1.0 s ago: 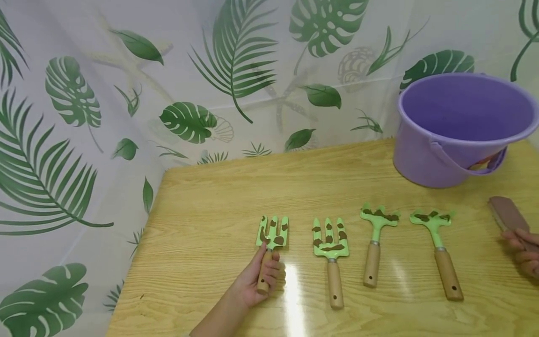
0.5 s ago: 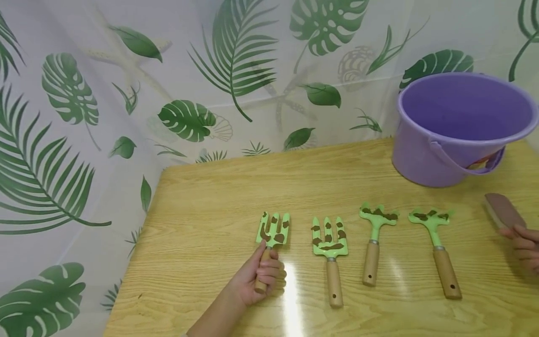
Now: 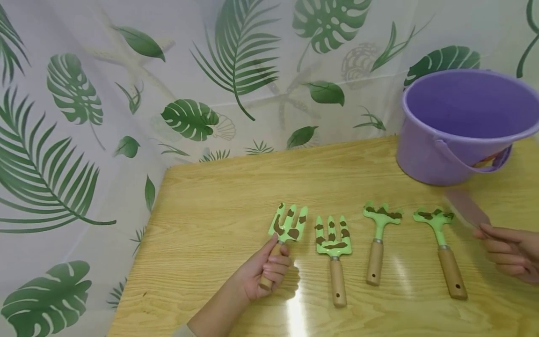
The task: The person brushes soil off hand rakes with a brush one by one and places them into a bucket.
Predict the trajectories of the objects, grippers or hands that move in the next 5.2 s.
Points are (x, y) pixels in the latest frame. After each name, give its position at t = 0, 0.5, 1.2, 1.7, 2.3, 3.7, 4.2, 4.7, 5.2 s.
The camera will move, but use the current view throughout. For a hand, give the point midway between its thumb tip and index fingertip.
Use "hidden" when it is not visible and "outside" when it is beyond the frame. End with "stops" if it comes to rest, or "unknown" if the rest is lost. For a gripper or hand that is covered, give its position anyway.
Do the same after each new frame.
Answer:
green hand fork with wooden handle: (281, 241) (294, 233) (313, 234) (317, 237) (318, 239) (311, 238) (321, 235) (322, 237) (325, 237)
mauve scrubbing brush: (481, 223) (439, 210) (365, 220) (346, 236) (352, 231) (375, 212) (353, 225) (350, 236) (355, 236)
left hand: (285, 234) (297, 228) (314, 227) (317, 230) (317, 235) (312, 234) (319, 230) (321, 230) (325, 234)
right hand: (472, 223) (430, 210) (366, 223) (349, 238) (355, 236) (373, 217) (358, 230) (354, 241) (359, 241)

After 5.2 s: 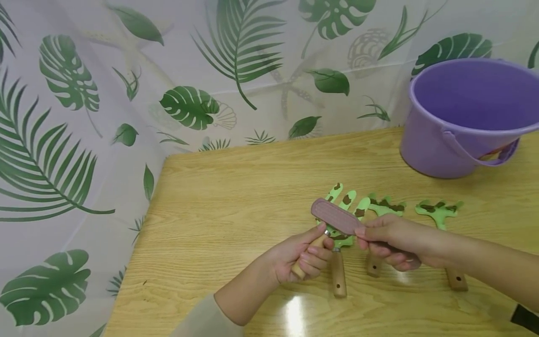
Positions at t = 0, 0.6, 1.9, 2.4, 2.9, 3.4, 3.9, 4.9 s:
green hand fork with wooden handle: (328, 230) (330, 233) (328, 234) (328, 234) (322, 235) (316, 231) (320, 229) (328, 232)
mauve scrubbing brush: (359, 229) (365, 227) (367, 225) (368, 223) (393, 199) (393, 198) (383, 197) (359, 228)
left hand: (328, 227) (330, 228) (328, 231) (327, 231) (321, 230) (316, 226) (319, 225) (327, 228)
right hand: (362, 234) (368, 233) (371, 230) (372, 228) (388, 210) (390, 204) (381, 207) (362, 238)

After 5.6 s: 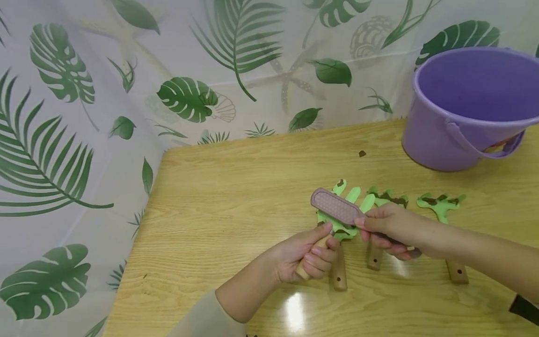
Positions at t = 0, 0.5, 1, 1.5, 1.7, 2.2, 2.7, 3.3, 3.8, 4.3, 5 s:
green hand fork with wooden handle: (332, 231) (329, 233) (329, 233) (329, 234) (328, 234) (320, 231) (322, 229) (324, 223) (323, 222) (328, 226) (330, 234)
mauve scrubbing brush: (359, 219) (359, 218) (361, 217) (364, 215) (367, 207) (395, 193) (379, 194) (355, 215) (359, 223) (352, 219) (371, 198)
left hand: (332, 228) (329, 229) (328, 229) (329, 230) (327, 231) (320, 229) (322, 227) (326, 222) (324, 219) (328, 224) (329, 231)
right hand: (363, 226) (363, 224) (366, 223) (367, 221) (372, 211) (392, 199) (377, 202) (362, 221) (364, 229) (357, 225) (372, 206)

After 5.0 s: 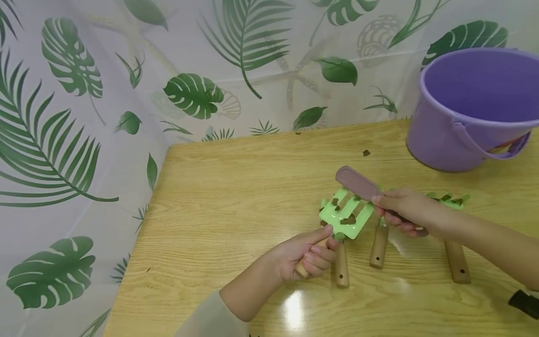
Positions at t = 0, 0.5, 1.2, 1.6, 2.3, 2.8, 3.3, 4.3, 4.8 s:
green hand fork with wooden handle: (334, 231) (329, 229) (329, 226) (334, 233) (333, 230) (326, 228) (324, 226) (334, 232) (333, 235)
mauve scrubbing brush: (376, 197) (390, 193) (370, 222) (364, 226) (352, 204) (380, 187) (378, 199) (349, 216) (346, 193)
right hand: (376, 205) (388, 200) (376, 228) (370, 234) (354, 212) (378, 194) (378, 206) (353, 222) (349, 203)

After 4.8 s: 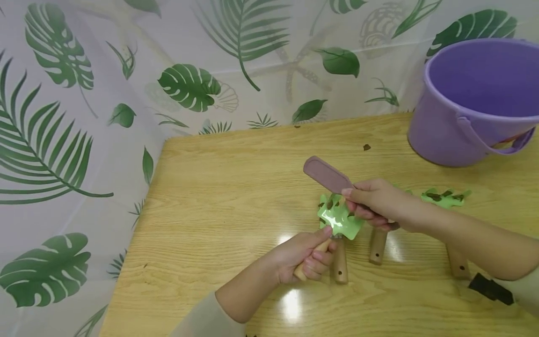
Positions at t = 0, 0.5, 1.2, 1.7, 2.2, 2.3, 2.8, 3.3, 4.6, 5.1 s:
green hand fork with wooden handle: (333, 232) (328, 228) (331, 232) (323, 230) (307, 221) (300, 219) (287, 208) (294, 202) (305, 201) (306, 201)
mauve scrubbing brush: (347, 190) (355, 224) (365, 203) (377, 190) (382, 187) (383, 186) (381, 185) (370, 188) (333, 211) (337, 211)
left hand: (335, 232) (331, 226) (331, 231) (325, 231) (317, 228) (313, 227) (293, 215) (295, 206) (305, 205) (306, 205)
right hand: (349, 200) (363, 227) (367, 211) (375, 197) (379, 194) (379, 193) (377, 191) (367, 194) (335, 217) (338, 216)

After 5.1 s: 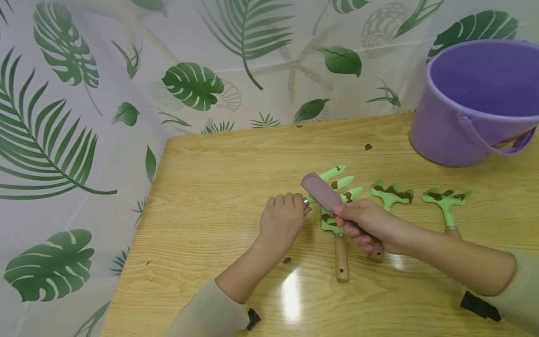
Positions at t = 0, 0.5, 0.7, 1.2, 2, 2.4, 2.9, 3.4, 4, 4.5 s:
mauve scrubbing brush: (339, 209) (341, 207) (348, 203) (363, 195) (354, 194) (332, 207) (337, 205) (344, 202) (358, 195) (379, 182)
right hand: (340, 214) (343, 213) (348, 210) (362, 202) (354, 201) (334, 213) (338, 212) (345, 209) (360, 200) (375, 188)

